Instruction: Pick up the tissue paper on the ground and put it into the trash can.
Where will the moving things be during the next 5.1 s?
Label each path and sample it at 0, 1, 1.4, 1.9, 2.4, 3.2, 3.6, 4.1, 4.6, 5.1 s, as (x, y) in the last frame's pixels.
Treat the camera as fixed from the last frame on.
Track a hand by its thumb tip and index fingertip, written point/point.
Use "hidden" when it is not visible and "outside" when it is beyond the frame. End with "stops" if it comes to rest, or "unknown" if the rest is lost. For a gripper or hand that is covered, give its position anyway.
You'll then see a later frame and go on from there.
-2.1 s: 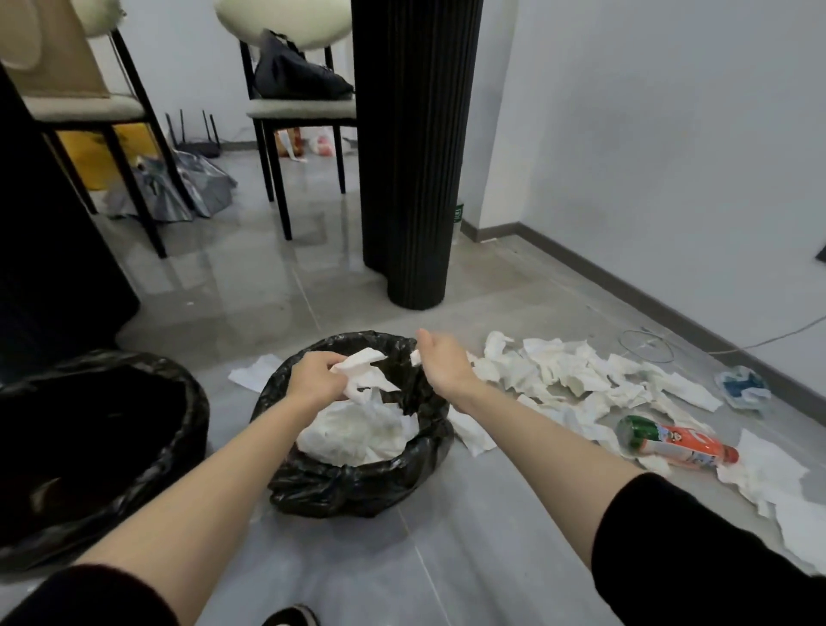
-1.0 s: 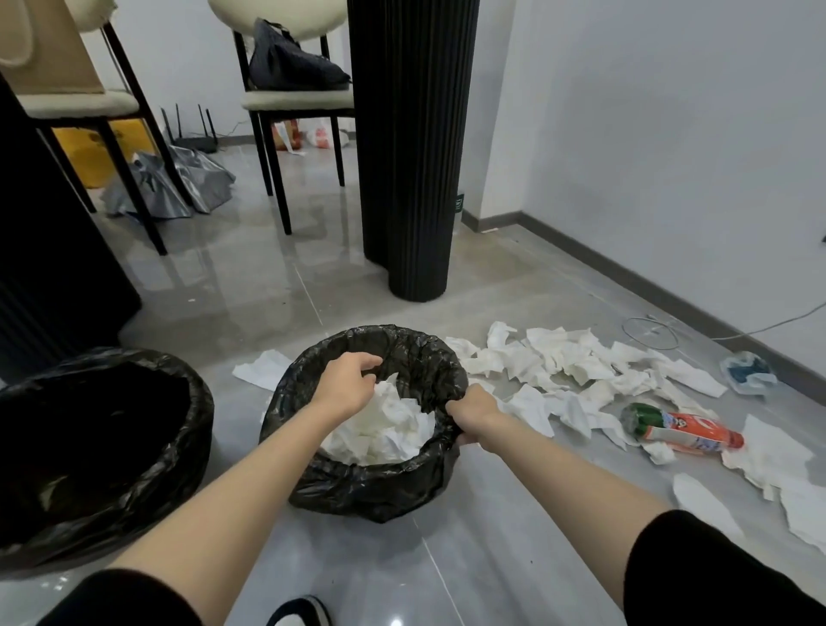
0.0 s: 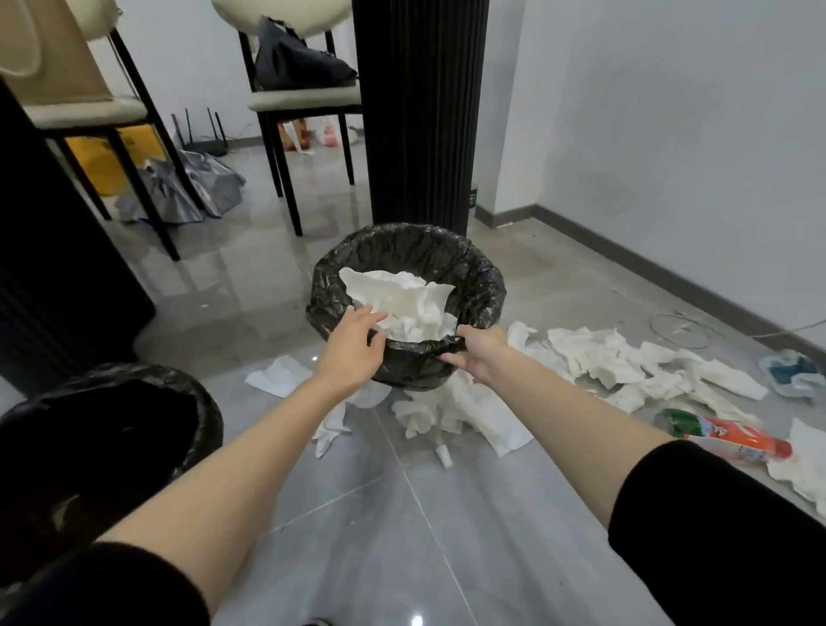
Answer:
blue mesh trash basket with black liner: (405, 307) (380, 320) (395, 338) stops
crumpled white tissue: hidden hidden hidden hidden (481, 445) (497, 439) (476, 449) (466, 454) (468, 456) (482, 482)
small white tissue piece: hidden hidden hidden hidden (524, 409) (524, 409) (524, 409) (521, 433) (554, 477) (545, 541)
left hand: (382, 329)/(383, 307) (370, 335)/(385, 334) (384, 360)/(400, 357) (464, 384)/(487, 349) (458, 425)/(474, 400) (509, 463)/(509, 432) (472, 426)/(469, 422) (455, 423)/(463, 420) (450, 434)/(474, 429) (472, 456)/(494, 462)
right hand: (457, 332)/(460, 328) (421, 315)/(425, 320) (449, 347)/(444, 352) (523, 413)/(514, 410) (514, 454)/(495, 449) (511, 443)/(516, 435) (529, 434)/(534, 424) (540, 465)/(543, 457) (580, 465)/(562, 458) (560, 542)/(550, 536)

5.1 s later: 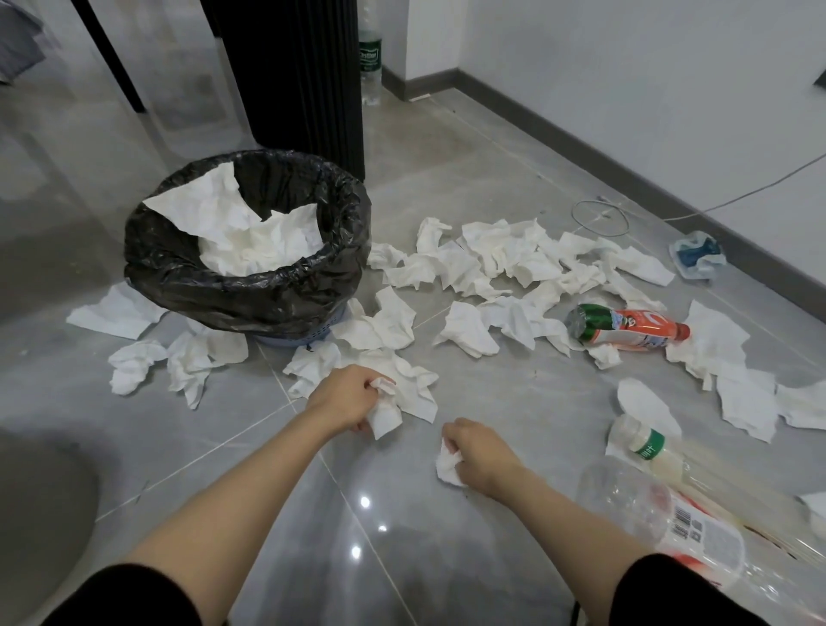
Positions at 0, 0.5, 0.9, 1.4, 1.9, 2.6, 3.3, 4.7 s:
crumpled white tissue: (383, 409) (376, 311) (239, 206) (222, 191) (243, 225) stops
small white tissue piece: (449, 465) (398, 336) (338, 184) (322, 208) (300, 233) stops
crumpled white tissue: hidden hidden hidden hidden hidden hidden (354, 382) (344, 413)
long white tissue sheet: hidden (402, 384) (402, 384) (402, 384) (402, 384) (402, 384) (402, 384) (363, 379)
left hand: (367, 385)/(395, 387) (338, 289)/(372, 291) (175, 165)/(239, 172) (148, 182)/(207, 163) (217, 202)/(227, 180) (357, 386)/(366, 371) (346, 413)/(359, 408) (319, 401)/(321, 405)
right hand: (466, 459)/(456, 456) (440, 255)/(445, 289) (346, 141)/(328, 116) (303, 138)/(331, 170) (318, 177)/(312, 184) (440, 366)/(422, 359) (433, 410)/(419, 405) (381, 391)/(366, 389)

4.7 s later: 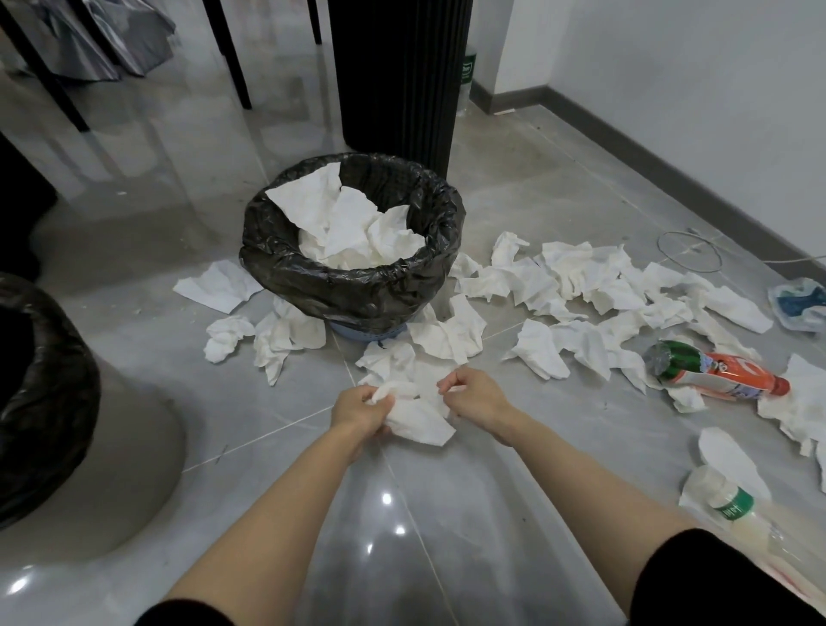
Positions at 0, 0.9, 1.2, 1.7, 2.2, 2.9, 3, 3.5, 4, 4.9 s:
crumpled white tissue: (410, 413) (418, 451) (412, 464) (413, 430) (397, 302) (351, 204) (355, 213) (358, 266) hidden hidden
long white tissue sheet: (435, 383) (455, 444) (438, 419) (463, 419) (456, 294) (376, 206) (377, 212) (374, 262) hidden hidden
left hand: (390, 398)/(391, 402) (392, 426)/(409, 417) (390, 439)/(405, 440) (386, 433)/(408, 420) (352, 303)/(399, 282) (332, 203)/(338, 185) (337, 205)/(341, 187) (349, 285)/(341, 283) (348, 245)/(352, 230) (425, 354)/(426, 344)
right hand: (450, 398)/(438, 394) (456, 448)/(484, 465) (446, 453)/(450, 401) (476, 425)/(463, 432) (476, 292)/(461, 293) (383, 212)/(390, 195) (378, 216)/(381, 211) (385, 269)/(374, 261) (407, 234)/(393, 204) (502, 370)/(494, 349)

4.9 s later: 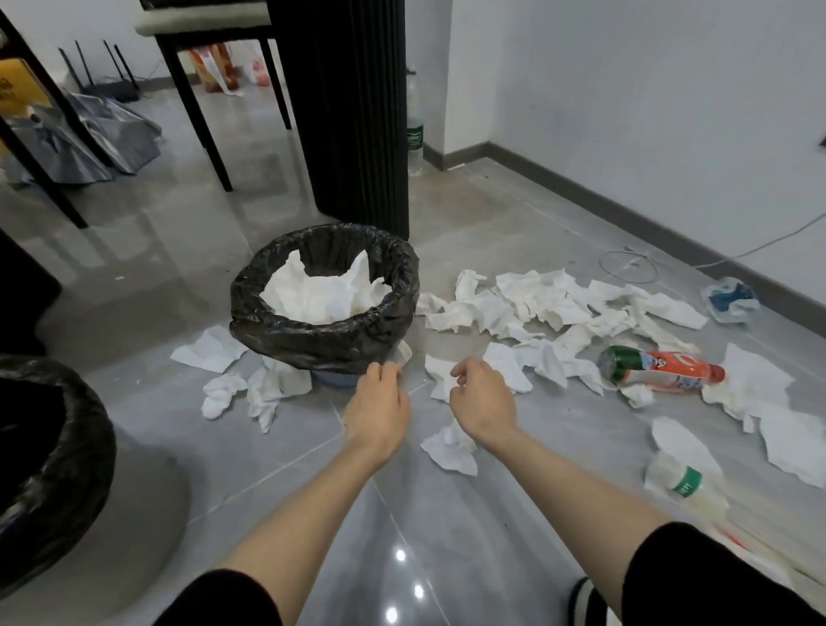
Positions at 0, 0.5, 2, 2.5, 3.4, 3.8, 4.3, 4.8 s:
gray trash can with black liner: (65, 480) (65, 480) (65, 480) (65, 480) (63, 459) (205, 399) (283, 371) (287, 370)
small clear plastic vial: (393, 402) (395, 401) (101, 306) (32, 438) hidden hidden hidden hidden
left hand: (396, 384)/(397, 375) (400, 409)/(386, 392) (87, 336)/(82, 322) (14, 456)/outside (174, 430)/(179, 426) (293, 400)/(300, 388) (373, 379)/(373, 351) (472, 376)/(482, 339)
right hand: (462, 389)/(456, 372) (470, 414)/(461, 400) (285, 355)/(273, 334) (228, 407)/(216, 386) (314, 396)/(295, 376) (368, 380)/(352, 360) (462, 383)/(451, 362) (545, 407)/(535, 383)

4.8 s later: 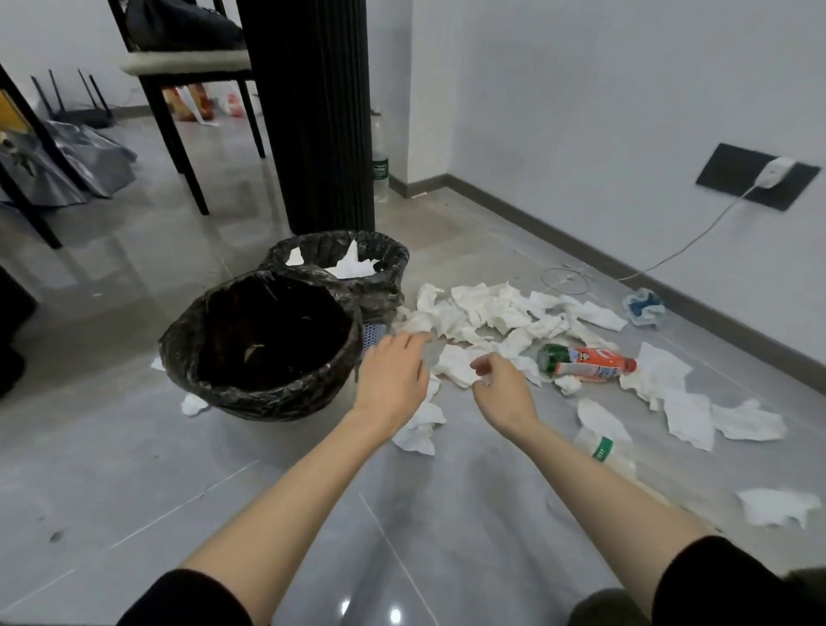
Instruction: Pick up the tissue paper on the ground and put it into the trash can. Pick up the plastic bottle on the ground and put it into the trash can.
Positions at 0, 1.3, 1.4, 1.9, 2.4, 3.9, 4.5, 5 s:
large clear bottle with red and white label: hidden (509, 487) (510, 486) (483, 459) (467, 248) (295, 338) stops
left hand: (421, 355)/(429, 327) (460, 509)/(466, 430) (469, 521)/(479, 439) (445, 490)/(443, 422) (459, 340)/(421, 298) (293, 289)/(296, 270) (431, 346)/(435, 325) (509, 389)/(515, 374)
right hand: (481, 382)/(474, 365) (515, 499)/(520, 431) (545, 519)/(539, 446) (512, 486)/(506, 417) (485, 260)/(495, 218) (362, 297)/(350, 280) (500, 364)/(494, 355) (596, 445)/(597, 421)

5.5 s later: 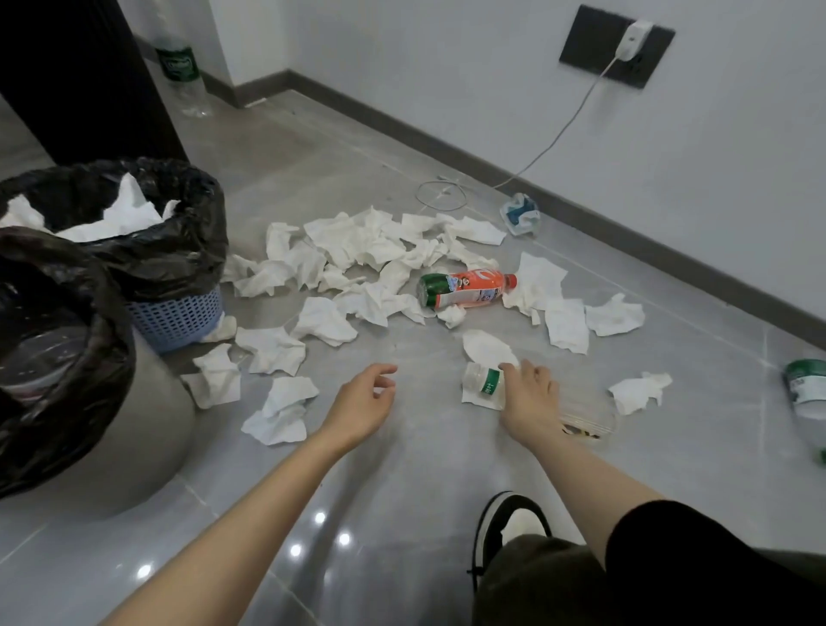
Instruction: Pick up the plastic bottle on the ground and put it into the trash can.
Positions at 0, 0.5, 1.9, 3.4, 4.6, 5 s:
clear tea bottle with green neck band: (542, 400) (500, 377) (344, 332) (332, 308) outside outside
orange and green drink bottle: (466, 288) (466, 288) (466, 284) (433, 286) outside outside
left hand: (389, 384)/(395, 366) (383, 379)/(389, 360) (359, 347)/(328, 322) (350, 329)/(313, 295) outside outside
right hand: (515, 406)/(505, 365) (479, 391)/(500, 341) (427, 309)/(430, 282) (413, 300)/(430, 302) outside outside

